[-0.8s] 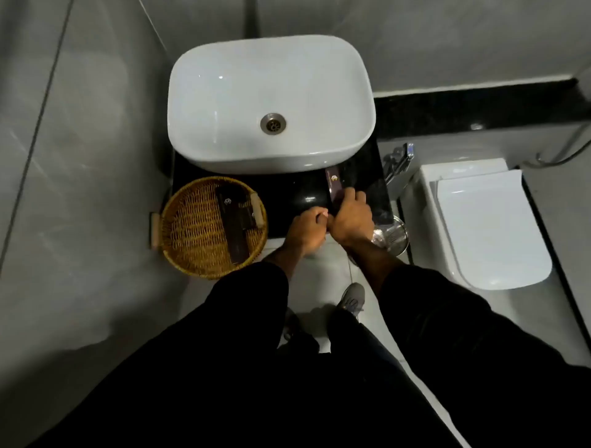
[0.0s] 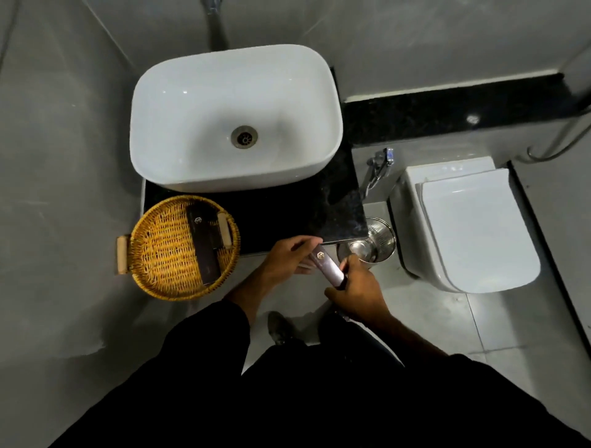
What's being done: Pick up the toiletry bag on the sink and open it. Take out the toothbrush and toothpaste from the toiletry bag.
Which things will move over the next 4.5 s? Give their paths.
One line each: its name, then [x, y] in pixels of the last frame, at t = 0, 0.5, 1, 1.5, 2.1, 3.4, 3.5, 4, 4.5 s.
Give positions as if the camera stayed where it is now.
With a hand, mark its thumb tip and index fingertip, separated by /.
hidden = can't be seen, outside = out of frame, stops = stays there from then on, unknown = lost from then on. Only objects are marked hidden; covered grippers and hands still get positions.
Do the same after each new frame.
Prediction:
long dark brown toiletry box: [330, 269] [334, 256] [342, 259] [339, 245] [346, 237] [384, 254] [425, 252] [452, 254] [412, 234]
white toothbrush: hidden hidden hidden hidden hidden hidden [340, 258] [363, 232] [371, 238]
small toothpaste tube: hidden hidden hidden hidden hidden [326, 259] [325, 255] [342, 242] [350, 241]
left hand: [315, 241]/[319, 240] [307, 228]/[317, 237] [310, 219]/[334, 243] [315, 223]/[331, 244] [319, 220]/[332, 239] [337, 236]/[328, 255] [329, 235]/[322, 253] [347, 227]/[344, 241] [354, 223]/[346, 244]
right hand: [327, 294]/[342, 277] [343, 281]/[348, 250] [354, 268]/[344, 230] [320, 256]/[349, 205] [326, 242]/[362, 216] [413, 238]/[434, 199] [481, 239]/[498, 210] [434, 279]/[425, 263] [397, 252]/[400, 248]

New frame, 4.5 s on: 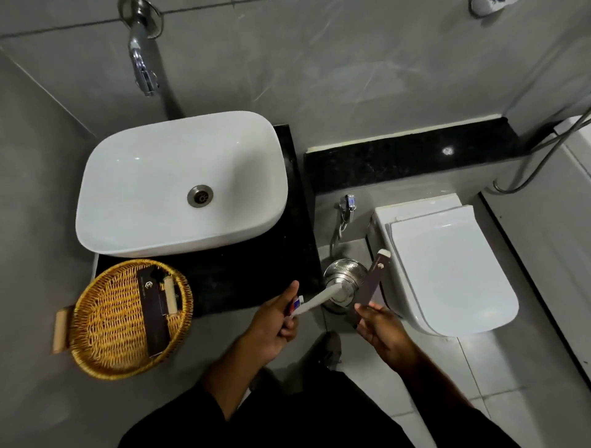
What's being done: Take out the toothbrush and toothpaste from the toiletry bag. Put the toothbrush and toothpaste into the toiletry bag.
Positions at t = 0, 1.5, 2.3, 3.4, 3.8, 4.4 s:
white toothbrush: [315, 301] [228, 317] [122, 329] [133, 325] stops
small toothpaste tube: [295, 305] [180, 299] [111, 319] [122, 315] [125, 312] [116, 320]
left hand: [300, 285]/[292, 307] [178, 306]/[181, 293] [111, 314]/[106, 311] [114, 313]/[113, 313] [113, 315]/[111, 314] [114, 320]/[108, 323]
right hand: [354, 308]/[358, 302] [231, 314]/[217, 328] [115, 318]/[120, 312] [126, 310]/[133, 309] [129, 306]/[133, 304] [158, 304]/[159, 306]

